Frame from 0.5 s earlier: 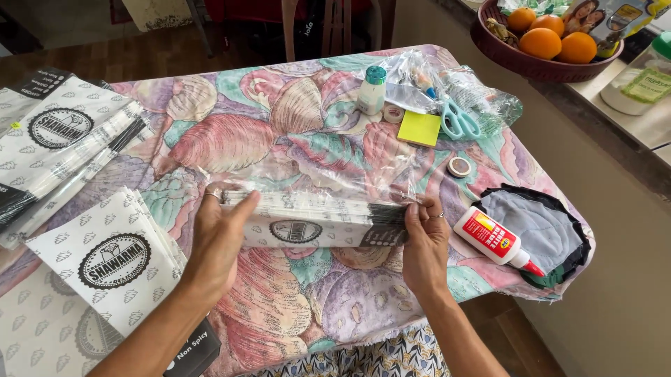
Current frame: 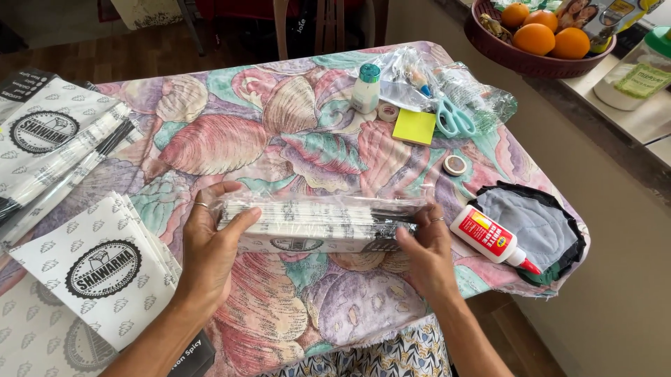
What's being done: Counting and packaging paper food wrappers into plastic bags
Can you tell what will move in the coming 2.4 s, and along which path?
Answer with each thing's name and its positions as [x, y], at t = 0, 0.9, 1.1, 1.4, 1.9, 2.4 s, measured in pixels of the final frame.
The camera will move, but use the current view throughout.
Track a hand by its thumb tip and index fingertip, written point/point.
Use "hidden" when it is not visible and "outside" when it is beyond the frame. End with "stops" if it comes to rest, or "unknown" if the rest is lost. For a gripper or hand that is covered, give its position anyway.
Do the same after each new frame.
stack of shawarma wrappers in clear plastic bag: [320, 225] [306, 231] [292, 235] [280, 233] stops
crumpled clear plastic bag of supplies: [407, 80] [407, 80] [407, 80] [407, 80] [404, 72] [387, 71]
left hand: [262, 214]/[247, 194] [217, 202]/[211, 188] [221, 187]/[213, 183] [230, 187]/[229, 169] [375, 143]/[385, 133] [437, 151]/[398, 114]
right hand: [402, 226]/[405, 204] [409, 215]/[417, 218] [373, 198]/[379, 209] [350, 204]/[360, 209] [426, 87]/[419, 83] [412, 78]/[405, 77]

